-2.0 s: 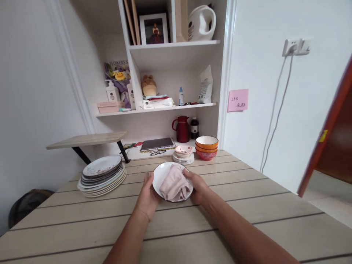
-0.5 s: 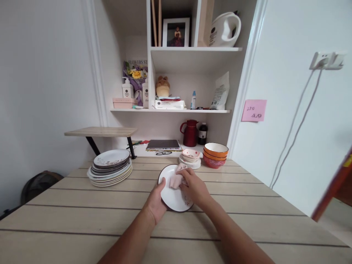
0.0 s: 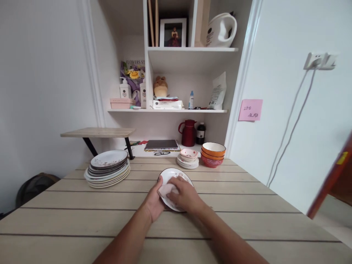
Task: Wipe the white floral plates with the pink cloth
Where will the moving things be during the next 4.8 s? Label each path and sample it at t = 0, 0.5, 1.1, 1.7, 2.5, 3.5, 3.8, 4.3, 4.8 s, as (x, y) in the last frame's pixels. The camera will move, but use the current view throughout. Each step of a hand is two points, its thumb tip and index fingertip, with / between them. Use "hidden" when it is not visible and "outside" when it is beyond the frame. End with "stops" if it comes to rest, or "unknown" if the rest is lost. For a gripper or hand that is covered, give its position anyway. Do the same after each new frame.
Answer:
white floral plate with dark rim: (176, 189) (173, 188) (180, 195) stops
pink cloth: (168, 191) (180, 191) (175, 175) (173, 197) (181, 204) (171, 195) (179, 181) (172, 195) (181, 188)
right hand: (173, 195)/(169, 190) (189, 193)/(184, 190) (178, 177)/(178, 176) (174, 201)/(175, 201) (183, 207)/(182, 206) (171, 195)/(171, 196) (179, 180)/(180, 180) (173, 195)/(174, 197) (183, 188)/(182, 187)

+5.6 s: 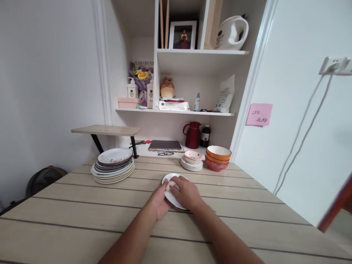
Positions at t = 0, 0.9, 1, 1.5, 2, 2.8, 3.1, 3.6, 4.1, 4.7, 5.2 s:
pink cloth: (173, 185) (176, 182) (179, 183) (174, 191) (183, 193) (186, 193) (177, 200) (187, 191) (173, 187) (184, 200) (181, 182)
right hand: (174, 187)/(172, 186) (177, 185)/(176, 184) (181, 185)/(181, 184) (176, 192)/(175, 191) (187, 195)/(186, 193) (189, 196)/(186, 192) (177, 201)/(175, 201) (189, 192)/(187, 191) (173, 189)/(173, 189) (185, 203)/(183, 202) (181, 184)/(182, 183)

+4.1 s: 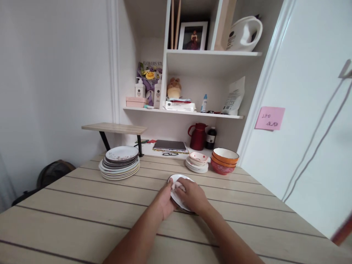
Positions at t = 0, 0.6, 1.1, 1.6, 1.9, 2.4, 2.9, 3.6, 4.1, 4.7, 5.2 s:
pink cloth: (179, 187) (189, 201) (186, 183) (183, 197) (185, 186) (180, 191) (191, 191) (190, 185) (196, 208) (193, 188) (180, 178)
right hand: (178, 189)/(178, 189) (190, 204)/(188, 203) (187, 185)/(187, 184) (183, 199)/(183, 200) (185, 187)/(186, 186) (182, 192)/(181, 191) (194, 190)/(194, 187) (190, 179)/(191, 178) (193, 209)/(189, 203) (192, 185)/(193, 184) (181, 182)/(180, 178)

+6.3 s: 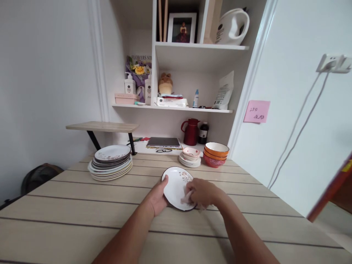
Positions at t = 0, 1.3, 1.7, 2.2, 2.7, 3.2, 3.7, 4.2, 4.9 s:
pink cloth: (190, 197) (176, 187) (190, 192) (182, 187) (183, 188) (181, 187) (174, 187) (175, 187) (192, 197)
right hand: (192, 200)/(189, 199) (175, 182)/(175, 183) (192, 181)/(191, 181) (184, 179)/(181, 177) (185, 174)/(181, 173) (184, 183)/(182, 182) (179, 192)/(172, 183) (181, 190)/(174, 183) (196, 198)/(189, 196)

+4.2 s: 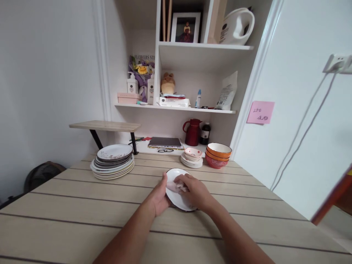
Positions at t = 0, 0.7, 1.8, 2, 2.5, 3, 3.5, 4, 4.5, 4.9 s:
pink cloth: (177, 187) (194, 198) (188, 204) (179, 186) (182, 174) (174, 174) (189, 200) (183, 178) (178, 191) (189, 181)
right hand: (183, 191)/(175, 184) (198, 199)/(191, 196) (185, 202)/(176, 200) (177, 181)/(171, 178) (183, 174)/(179, 172) (178, 177)/(171, 176) (191, 201)/(184, 200) (185, 177)/(180, 174) (176, 191)/(171, 188) (190, 176)/(188, 174)

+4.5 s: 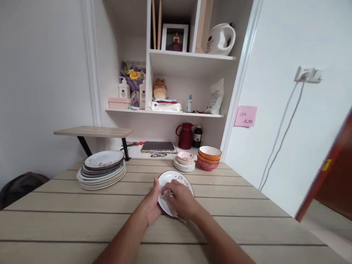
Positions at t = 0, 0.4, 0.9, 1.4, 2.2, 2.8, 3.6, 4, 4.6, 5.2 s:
pink cloth: (171, 198) (182, 186) (181, 208) (182, 186) (177, 206) (187, 188) (178, 188) (175, 189) (176, 184) (170, 179)
left hand: (160, 178)/(174, 181) (161, 179)/(174, 183) (160, 179)/(173, 183) (163, 179)/(173, 181) (162, 179)/(178, 183) (167, 182)/(172, 182) (166, 182)/(173, 179) (165, 183)/(172, 182) (161, 181)/(152, 172) (173, 198)/(182, 187)
right hand: (169, 197)/(164, 195) (183, 182)/(181, 179) (176, 199)/(174, 196) (181, 178)/(178, 178) (173, 207)/(166, 210) (189, 178)/(185, 177) (186, 176)/(183, 175) (181, 186)/(176, 187) (183, 184)/(179, 185) (180, 183)/(175, 183)

